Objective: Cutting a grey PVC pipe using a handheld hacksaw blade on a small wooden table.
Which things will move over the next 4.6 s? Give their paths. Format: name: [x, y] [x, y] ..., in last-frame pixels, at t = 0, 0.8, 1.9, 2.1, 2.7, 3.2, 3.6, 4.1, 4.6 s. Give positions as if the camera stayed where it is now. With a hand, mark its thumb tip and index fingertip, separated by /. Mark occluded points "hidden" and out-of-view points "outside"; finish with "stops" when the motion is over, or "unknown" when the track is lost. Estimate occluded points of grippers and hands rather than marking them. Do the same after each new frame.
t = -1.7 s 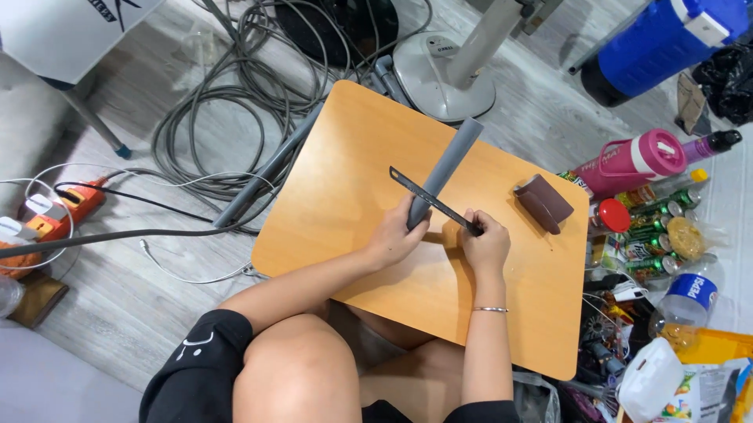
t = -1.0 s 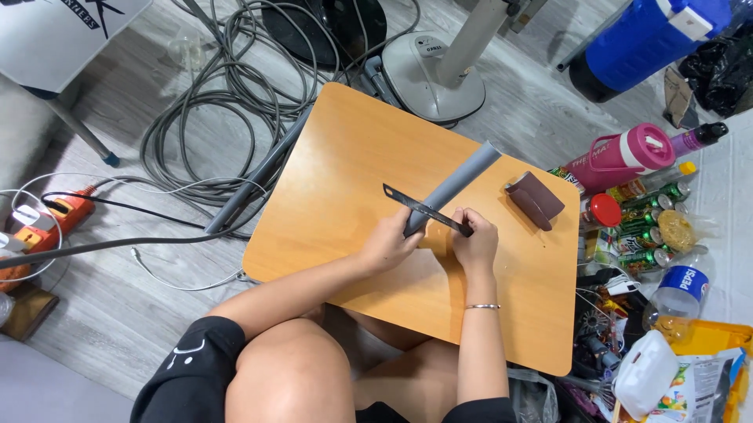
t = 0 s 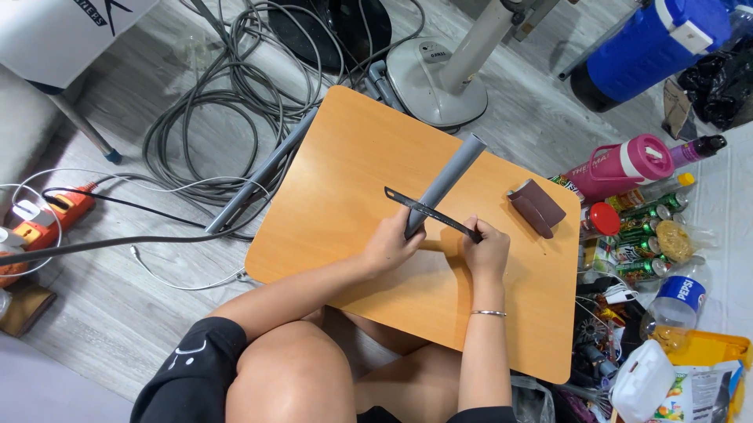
grey PVC pipe: [445, 184] [437, 184] [429, 176] [427, 175] [439, 182] [424, 174] [446, 192] [441, 191] [437, 187]
hacksaw blade: [433, 214] [430, 214] [429, 208] [429, 207] [419, 207] [414, 208] [406, 207] [419, 217] [417, 212]
left hand: [422, 232]/[417, 222] [421, 232]/[417, 225] [420, 223]/[415, 215] [418, 226]/[416, 219] [419, 233]/[416, 225] [413, 227]/[411, 216] [423, 237]/[421, 207] [425, 229]/[420, 215] [427, 227]/[416, 214]

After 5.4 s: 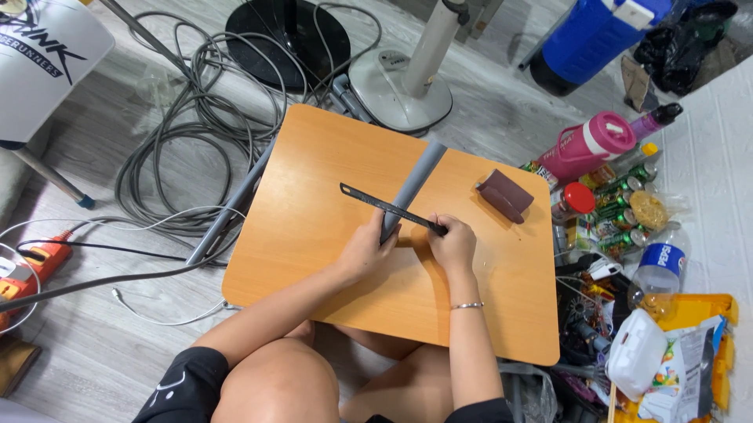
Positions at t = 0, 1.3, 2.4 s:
grey PVC pipe: [412, 189] [410, 187] [402, 173]
hacksaw blade: [393, 210] [394, 206] [387, 188]
left hand: [398, 230]/[390, 212] [399, 230]/[392, 212] [391, 215]/[386, 197]

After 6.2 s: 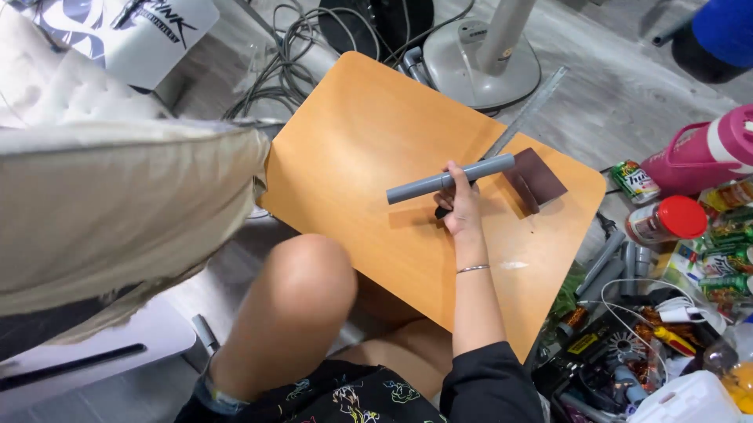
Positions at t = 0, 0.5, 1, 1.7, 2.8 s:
grey PVC pipe: [451, 179] [456, 178] [458, 178] [461, 169] [509, 123]
hacksaw blade: [504, 141] [508, 145] [508, 144] [509, 128] [578, 72]
beige fabric cushion: hidden hidden [164, 303] [196, 276] [217, 263]
right hand: [453, 163]/[449, 172] [463, 162]/[456, 170] [465, 164]/[458, 172] [469, 155]/[458, 162] [510, 107]/[502, 118]

